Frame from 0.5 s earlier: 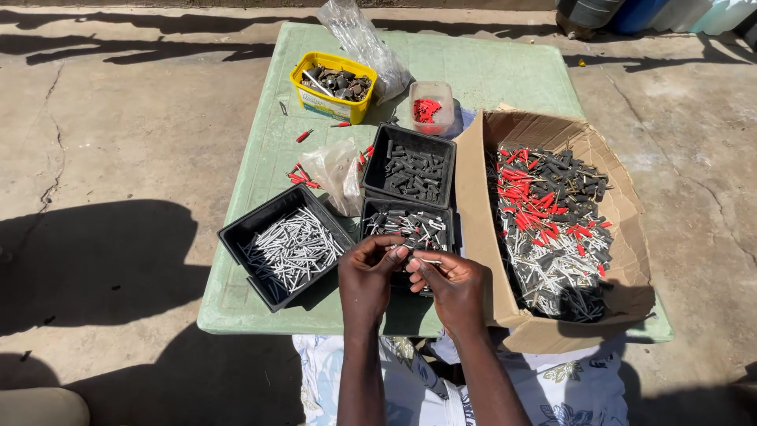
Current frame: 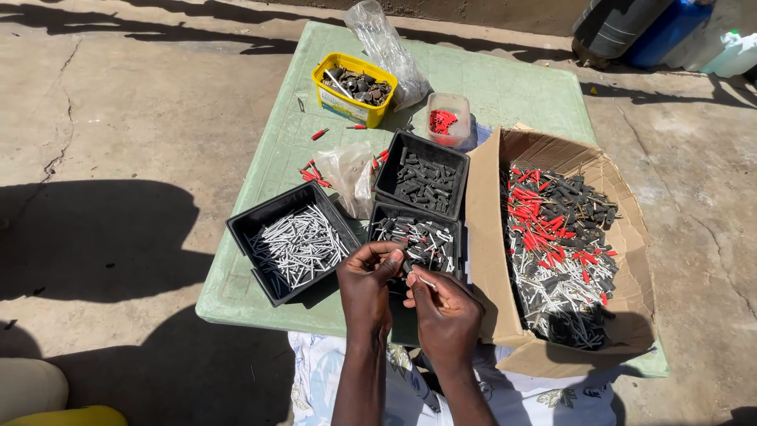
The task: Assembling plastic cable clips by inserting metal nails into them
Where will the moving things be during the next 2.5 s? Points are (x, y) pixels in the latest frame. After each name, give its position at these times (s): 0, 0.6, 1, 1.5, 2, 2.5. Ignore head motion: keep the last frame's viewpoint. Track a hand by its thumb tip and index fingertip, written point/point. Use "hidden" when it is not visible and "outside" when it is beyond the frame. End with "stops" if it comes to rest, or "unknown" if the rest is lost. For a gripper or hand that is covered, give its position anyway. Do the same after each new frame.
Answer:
small bunch of silver nails: (423, 279) (447, 270) (344, 231) hidden hidden hidden
black plastic clip: (407, 265) (393, 253) hidden hidden hidden hidden
left hand: (403, 254)/(402, 246) (406, 248)/(406, 249) (415, 263)/(413, 255) (418, 253)/(413, 253) (384, 237)/(396, 236) (370, 235)/(385, 234)
right hand: (416, 281)/(413, 267) (444, 275)/(447, 265) (338, 240)/(349, 213) (422, 275)/(426, 252) (450, 212)/(449, 196) (446, 238)/(439, 226)

